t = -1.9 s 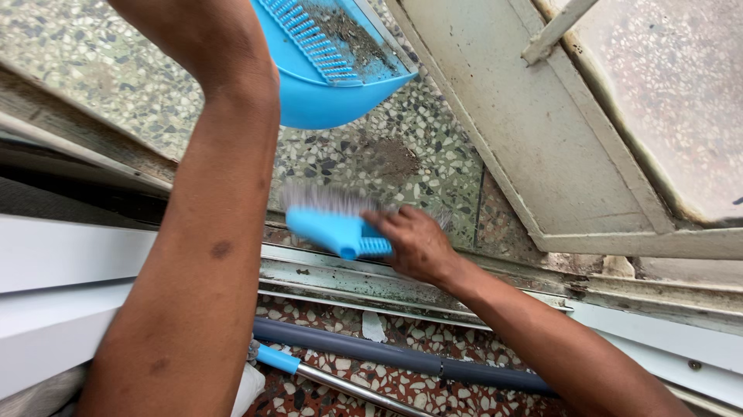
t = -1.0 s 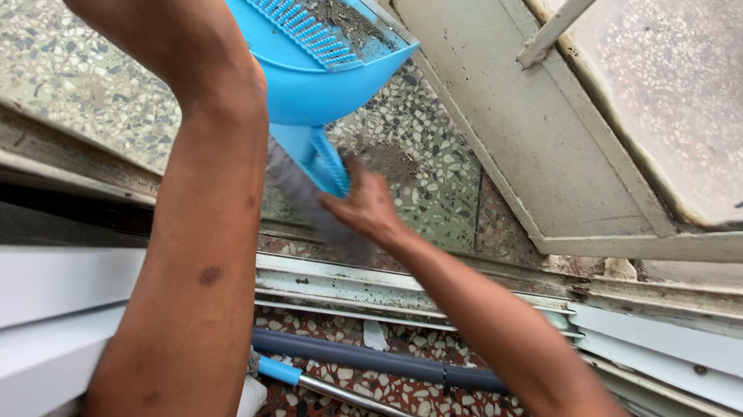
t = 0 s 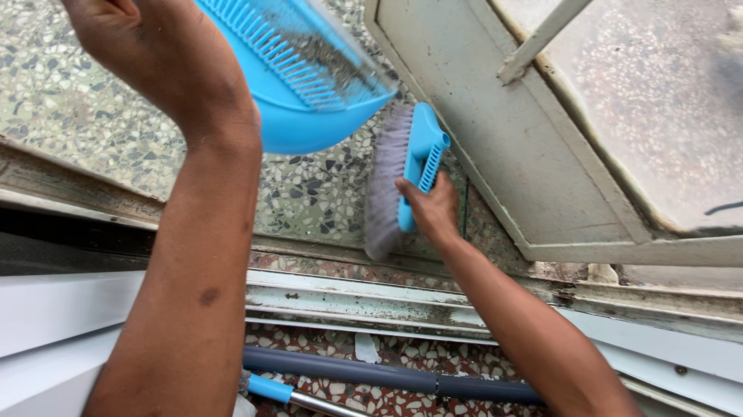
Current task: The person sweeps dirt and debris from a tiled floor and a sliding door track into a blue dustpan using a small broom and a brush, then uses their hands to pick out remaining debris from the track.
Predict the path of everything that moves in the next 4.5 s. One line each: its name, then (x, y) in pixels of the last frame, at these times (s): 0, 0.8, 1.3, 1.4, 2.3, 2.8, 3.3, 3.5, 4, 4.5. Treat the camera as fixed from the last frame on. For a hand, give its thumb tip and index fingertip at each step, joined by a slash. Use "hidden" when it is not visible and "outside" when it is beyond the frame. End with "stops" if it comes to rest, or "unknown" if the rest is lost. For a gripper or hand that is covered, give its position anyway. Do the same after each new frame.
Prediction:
blue long-handled dustpan: (302, 79) (279, 160) (311, 166) (322, 173) (299, 170) (302, 174) (299, 173) (301, 175) (298, 175) (306, 176)
blue broom head with grey bristles: (409, 171) (419, 135) (426, 157) (423, 159) (426, 159) (377, 154) (357, 190) (379, 168) (349, 208) (373, 221)
left hand: outside/(150, 41) (194, 14)/(204, 83) (198, 15)/(217, 89) (195, 18)/(214, 94) (215, 47)/(225, 111) (221, 49)/(231, 109) (221, 49)/(230, 108) (223, 49)/(230, 110) (227, 49)/(237, 108) (232, 53)/(242, 106)
right hand: (401, 181)/(421, 179) (440, 180)/(439, 167) (435, 197)/(445, 164) (433, 197)/(444, 164) (415, 194)/(434, 176) (377, 184)/(394, 167) (371, 232)/(381, 192) (384, 208)/(397, 185) (372, 248)/(380, 204) (400, 264)/(397, 218)

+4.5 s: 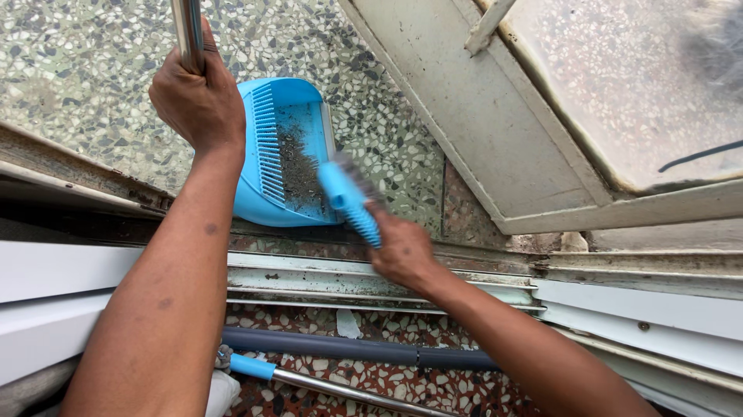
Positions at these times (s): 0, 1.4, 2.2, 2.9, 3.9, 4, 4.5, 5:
blue long-handled dustpan: (282, 153) (294, 59) (270, 133) (277, 150) (305, 156) (312, 157) (333, 202) (328, 293)
blue broom head with grey bristles: (352, 199) (271, 174) (437, 135) (337, 160) (423, 135) (454, 137) (454, 207) (460, 233)
left hand: (201, 27)/(215, 83) outside outside/(160, 52) (165, 34)/(187, 92) (215, 19)/(227, 89) (217, 14)/(228, 91) (243, 6)/(233, 101) (239, 96)/(224, 166)
right hand: (379, 240)/(375, 195) (300, 194)/(301, 177) (446, 176)/(462, 175) (353, 182)/(366, 170) (440, 183)/(452, 172) (460, 192)/(478, 179) (466, 218)/(479, 213) (475, 237)/(482, 233)

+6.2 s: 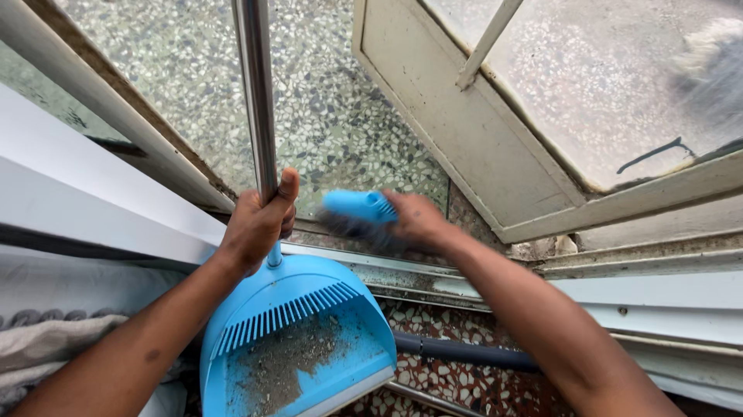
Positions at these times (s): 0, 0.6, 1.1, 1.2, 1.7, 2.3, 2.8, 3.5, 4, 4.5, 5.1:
blue long-handled dustpan: (296, 338) (316, 322) (356, 283) (359, 280) (357, 256) (345, 222) (340, 205) (331, 120) (318, 68) (311, 72) (293, 103)
blue broom head with grey bristles: (366, 217) (425, 180) (463, 134) (457, 132) (430, 156) (418, 161) (455, 174) (453, 160) (349, 163) (302, 174) (409, 192)
left hand: (291, 176)/(269, 214) (305, 149)/(281, 191) (317, 103)/(300, 148) (323, 104)/(303, 147) (301, 100)/(287, 148) (302, 95)/(290, 152) (274, 76)/(264, 141) (244, 29)/(250, 72) outside/(208, 34) (207, 6)/(223, 50) (221, 5)/(224, 62)
right hand: (382, 226)/(377, 198) (440, 209)/(443, 184) (472, 159)/(495, 139) (468, 158)/(492, 139) (434, 178)/(435, 164) (432, 190)/(435, 174) (468, 201)/(475, 190) (459, 192)/(466, 181) (365, 178)/(357, 159) (298, 182)/(279, 168) (441, 210)/(416, 185)

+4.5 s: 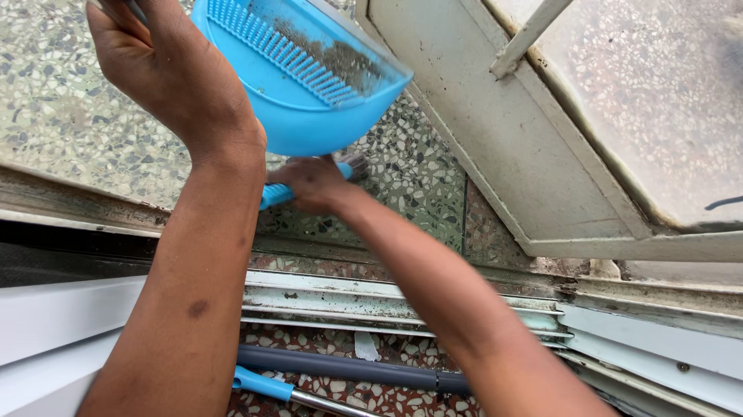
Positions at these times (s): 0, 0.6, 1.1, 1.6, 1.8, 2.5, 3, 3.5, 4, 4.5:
blue long-handled dustpan: (302, 72) (279, 111) (280, 154) (288, 165) (297, 169) (274, 163) (273, 161) (282, 151) (416, 276) (337, 398)
blue broom head with grey bristles: (296, 185) (425, 205) (477, 143) (474, 141) (476, 138) (465, 159) (328, 167) (463, 175) (560, 186) (469, 221)
left hand: outside/(167, 43) outside/(176, 58) (148, 4)/(172, 78) (152, 29)/(176, 88) (137, 33)/(171, 80) (162, 42)/(169, 89) (171, 46)/(180, 94) outside/(172, 63) (352, 58)/(335, 132) (369, 211)/(324, 256)
right hand: (291, 196)/(267, 179) (463, 228)/(434, 198) (481, 185)/(497, 162) (476, 179)/(493, 157) (477, 177)/(494, 155) (455, 196)/(472, 179) (316, 167)/(343, 156) (451, 200)/(466, 184) (555, 211)/(564, 184) (480, 254)/(479, 212)

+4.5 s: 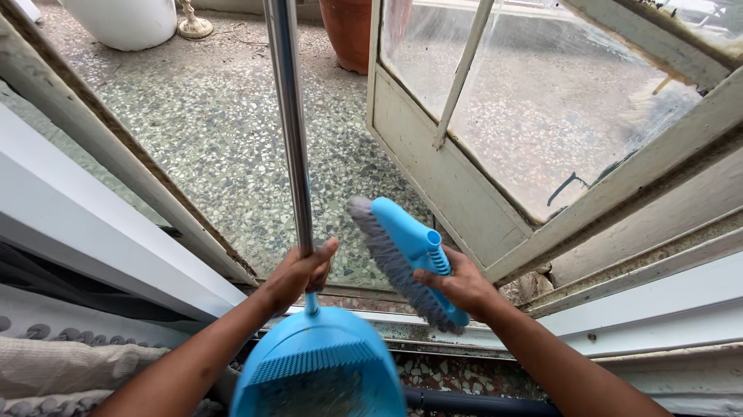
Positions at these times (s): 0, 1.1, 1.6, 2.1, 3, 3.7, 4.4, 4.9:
blue long-handled dustpan: (316, 368) outside outside outside outside outside outside outside
blue broom head with grey bristles: (409, 257) (338, 300) (305, 341) (303, 364) (299, 393) (306, 358) (358, 334) (377, 313)
left hand: (333, 242)/(309, 274) outside outside outside outside outside/(253, 415) outside (256, 373)/(241, 357)
right hand: (415, 275)/(418, 253) (348, 318)/(352, 293) (312, 360)/(319, 323) (306, 388)/(328, 337) outside/(321, 373) (335, 406)/(336, 364) (384, 370)/(382, 324) (401, 353)/(400, 316)

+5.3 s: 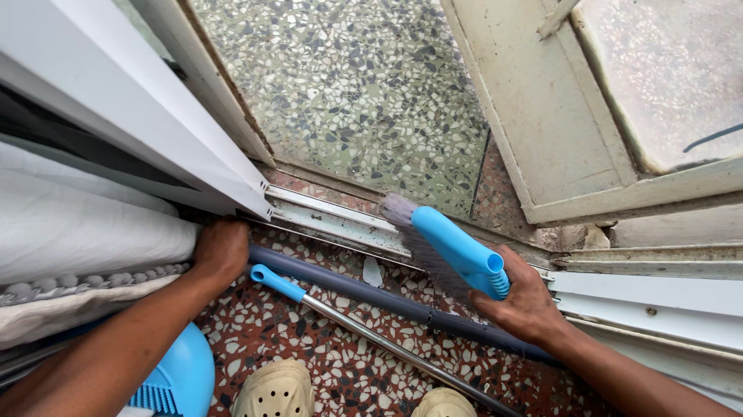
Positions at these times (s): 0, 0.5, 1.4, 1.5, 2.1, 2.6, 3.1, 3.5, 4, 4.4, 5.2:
blue broom head with grey bristles: (450, 253) (458, 269) (420, 294) (415, 296) (437, 294) (441, 307) (451, 313) (450, 313) (448, 313) (446, 315) (440, 313)
left hand: (236, 239)/(239, 242) (354, 274)/(361, 272) (405, 264)/(394, 260) (407, 265)/(398, 263) (419, 286)/(411, 282) (438, 324)/(425, 286) (450, 327)/(434, 311) (439, 313)/(428, 310) (424, 284)/(413, 284) (445, 322)/(434, 312) (461, 263)/(452, 243)
right hand: (475, 299)/(479, 268) (481, 307)/(484, 271) (441, 289)/(437, 273) (439, 289)/(434, 278) (445, 293)/(453, 301) (473, 301)/(466, 306) (460, 311)/(469, 275) (470, 307)/(473, 306) (476, 310)/(477, 308) (468, 313)/(470, 310) (456, 312)/(467, 297)

